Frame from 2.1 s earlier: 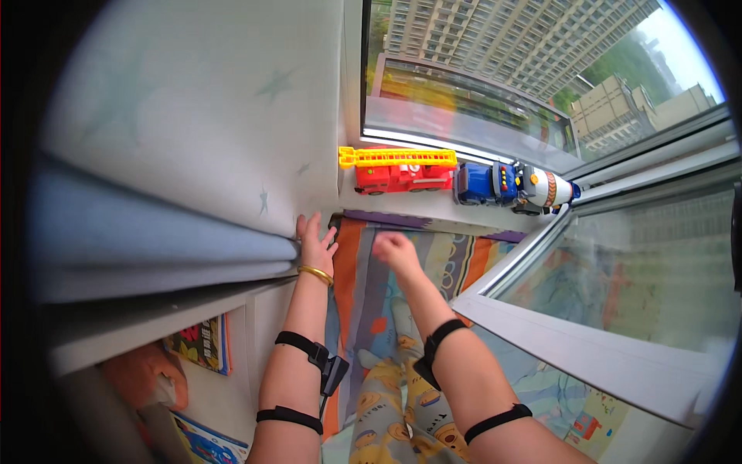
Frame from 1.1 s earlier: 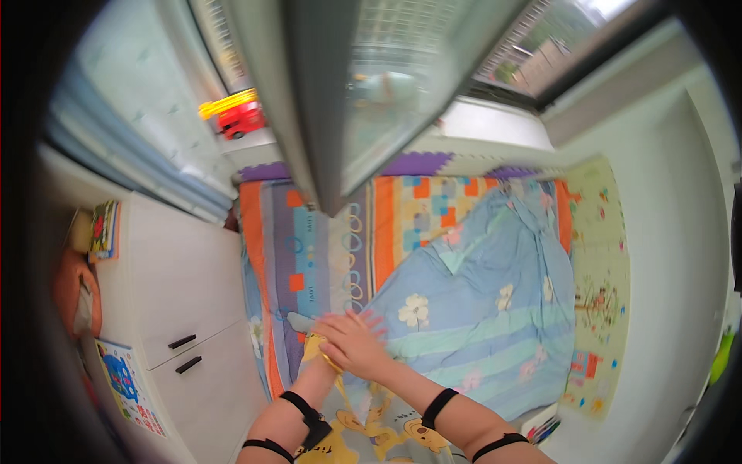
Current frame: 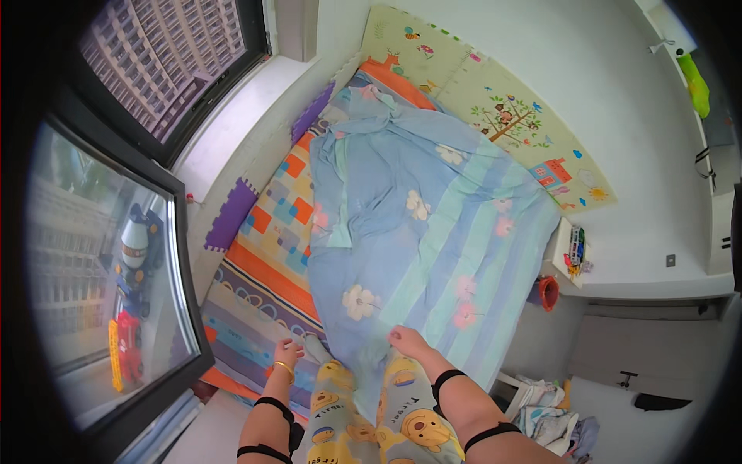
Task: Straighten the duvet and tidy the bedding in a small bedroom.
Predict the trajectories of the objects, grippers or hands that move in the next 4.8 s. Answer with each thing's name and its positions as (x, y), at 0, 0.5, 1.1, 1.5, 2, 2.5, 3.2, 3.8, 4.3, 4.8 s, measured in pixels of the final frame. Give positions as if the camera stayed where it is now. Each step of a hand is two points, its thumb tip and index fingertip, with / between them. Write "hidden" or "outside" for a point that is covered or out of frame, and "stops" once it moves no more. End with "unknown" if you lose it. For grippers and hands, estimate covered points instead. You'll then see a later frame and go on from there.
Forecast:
light blue floral striped bed sheet: (423, 238) (423, 238) (418, 201) (410, 187) (404, 185) (428, 191) (427, 142) (432, 134) (386, 156) (386, 142)
left hand: (297, 342)/(293, 338) (295, 257)/(283, 255) (323, 173)/(314, 164) (335, 141)/(321, 132) (344, 135)/(337, 127) (340, 119)/(340, 117) (323, 90)/(322, 89) (335, 85)/(339, 87) (331, 98)/(331, 103) (333, 96)/(330, 105)
right hand: (387, 337)/(391, 337) (435, 228)/(434, 234) (414, 137)/(418, 138) (376, 107)/(382, 113) (348, 122)/(363, 118) (406, 108)/(402, 105) (391, 45)/(393, 40) (375, 35)/(377, 31) (380, 55)/(385, 61) (368, 43)/(371, 43)

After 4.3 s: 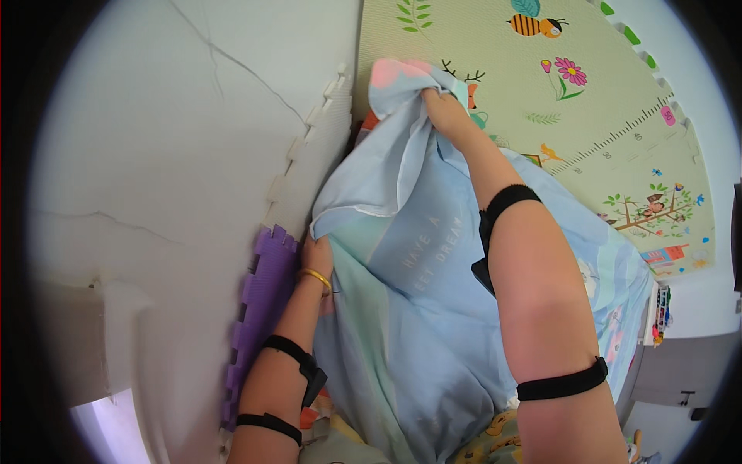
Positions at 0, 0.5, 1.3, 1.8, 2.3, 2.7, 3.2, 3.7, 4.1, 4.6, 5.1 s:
light blue floral striped bed sheet: (441, 273) (437, 250) (491, 260) (499, 290) (496, 304) (502, 304) (487, 305) (514, 318) (505, 311) (508, 314) (505, 309)
left hand: (320, 221)/(322, 222) (322, 212)/(321, 221) (361, 232)/(345, 209) (355, 223)/(331, 203) (416, 304)/(426, 277) (346, 245)/(356, 215) (376, 337)/(386, 328) (364, 338)/(368, 344) (340, 317)/(345, 320) (379, 247)/(385, 215) (418, 289)/(416, 268)
right hand: (422, 85)/(429, 98) (390, 53)/(390, 55) (364, 195)/(372, 177) (518, 269)/(524, 266) (555, 347)/(563, 347) (364, 323)/(361, 301) (409, 378)/(418, 372) (382, 395)/(385, 395) (338, 375)/(337, 373) (490, 357)/(487, 363) (540, 295)/(538, 293)

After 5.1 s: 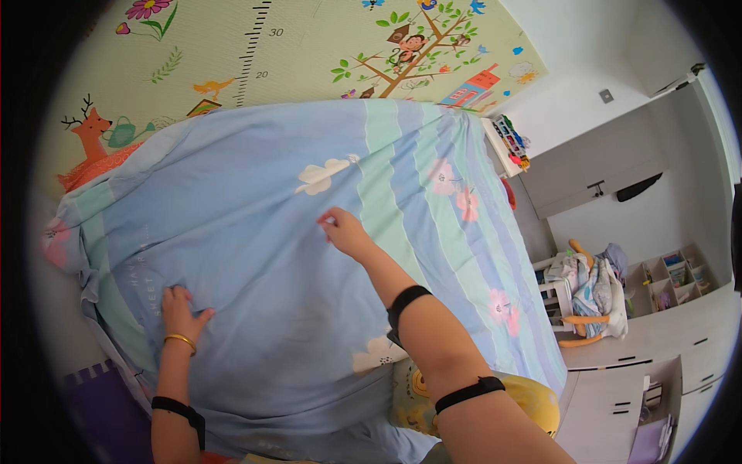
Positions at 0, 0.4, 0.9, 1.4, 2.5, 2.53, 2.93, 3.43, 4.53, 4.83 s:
light blue floral striped bed sheet: (301, 261) (291, 257) (338, 239) (319, 232) (318, 206) (324, 207) (297, 232) (293, 267) (322, 273) (315, 275)
left hand: (205, 314)/(186, 299) (187, 312)/(161, 297) (176, 320)/(141, 293) (188, 320)/(151, 295) (199, 309)/(164, 287) (199, 310)/(163, 288) (196, 311)/(161, 288) (162, 298)/(151, 290) (122, 276)/(118, 271) (234, 336)/(222, 306)
right hand: (322, 223)/(322, 221) (280, 166)/(292, 176) (245, 169)/(247, 185) (229, 149)/(226, 171) (130, 94)/(124, 83) (126, 98)/(120, 87) (113, 188)/(106, 163) (385, 241)/(396, 235) (283, 377)/(281, 373) (299, 432)/(299, 424)

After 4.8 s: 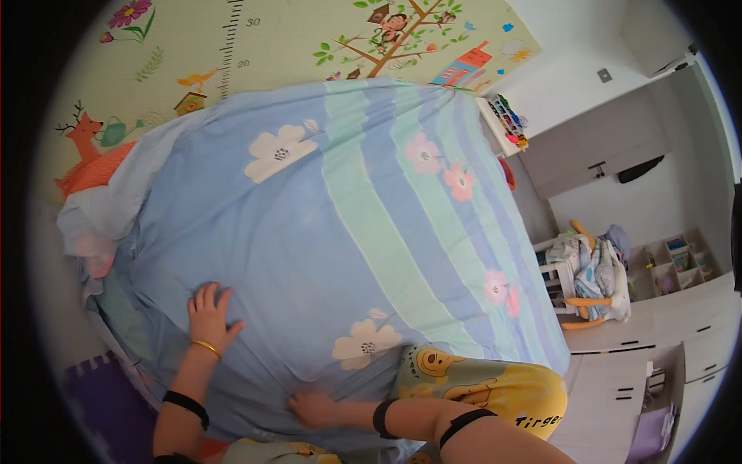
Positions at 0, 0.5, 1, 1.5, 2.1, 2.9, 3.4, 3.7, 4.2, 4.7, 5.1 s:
light blue floral striped bed sheet: (319, 255) (267, 273) (235, 281) (249, 297) (356, 279) (356, 279) (384, 326) (377, 306) (444, 318) (418, 296) (416, 317)
left hand: (238, 317)/(226, 288) (231, 344)/(203, 328) (221, 339)/(183, 330) (215, 339)/(189, 333) (276, 340)/(253, 356) (351, 369)/(350, 388) (428, 456)/(417, 439) (444, 380)/(441, 377) (449, 399)/(460, 413) (484, 390)/(481, 375) (510, 449)/(508, 437)
right hand: (301, 414)/(303, 406) (264, 257)/(267, 253) (230, 247)/(233, 205) (240, 243)/(246, 200) (234, 245)/(240, 204) (224, 311)/(218, 301) (400, 421)/(398, 433) (413, 377)/(404, 383) (472, 379)/(470, 389) (465, 387)/(461, 394) (452, 434)/(442, 436)

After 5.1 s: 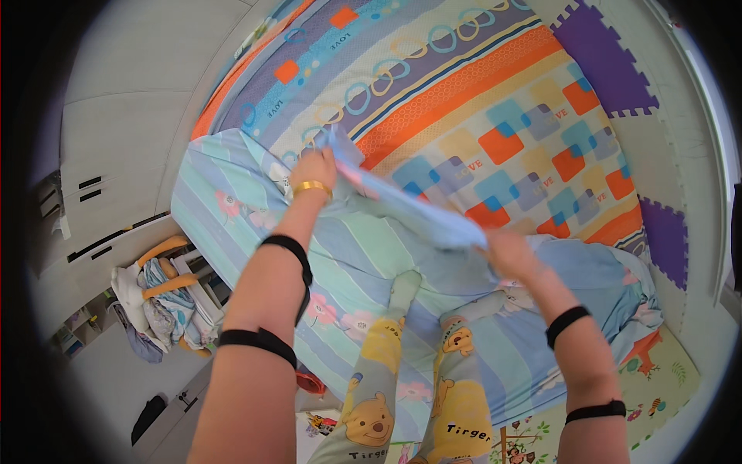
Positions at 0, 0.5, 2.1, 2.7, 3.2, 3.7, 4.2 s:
light blue floral striped bed sheet: (412, 267) (452, 203) (449, 211) (430, 201) (394, 207) (394, 207) (434, 158)
left hand: (327, 145)/(322, 159) outside outside outside (242, 162)/(248, 161) (254, 133)/(254, 126) (316, 100)/(309, 84)
right hand: (483, 244)/(487, 235) (611, 111)/(609, 96) (648, 111)/(640, 106) (650, 107)/(659, 113) (439, 156)/(447, 155) (421, 57)/(445, 46) (480, 20)/(487, 20)

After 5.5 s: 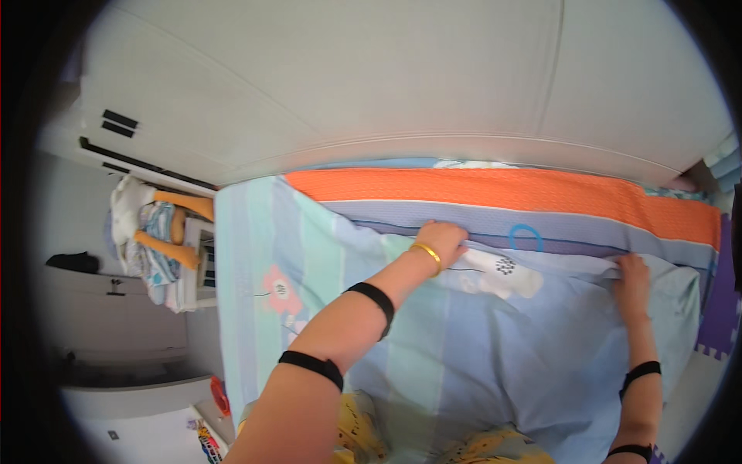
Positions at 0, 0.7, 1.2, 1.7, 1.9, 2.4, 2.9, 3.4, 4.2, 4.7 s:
light blue floral striped bed sheet: (446, 319) (454, 294) (471, 306) (495, 309) (497, 306) (486, 319) (409, 301) (494, 322) (506, 311) (482, 312)
left hand: (460, 252)/(459, 242) (476, 150)/(476, 153) (484, 193)/(483, 169) (526, 273)/(538, 230) (520, 267)/(530, 215) (525, 268)/(528, 209) (530, 260)/(537, 225) (493, 286)/(489, 267) (486, 285)/(480, 259) (487, 283)/(481, 260)
right hand: (622, 283)/(622, 259) (676, 180)/(671, 179) (652, 193)/(654, 182) (635, 336)/(652, 320) (622, 360)/(645, 344) (694, 331)/(707, 322) (613, 324)/(619, 324) (628, 334)/(630, 339) (662, 382)/(668, 384) (661, 253)/(683, 239)

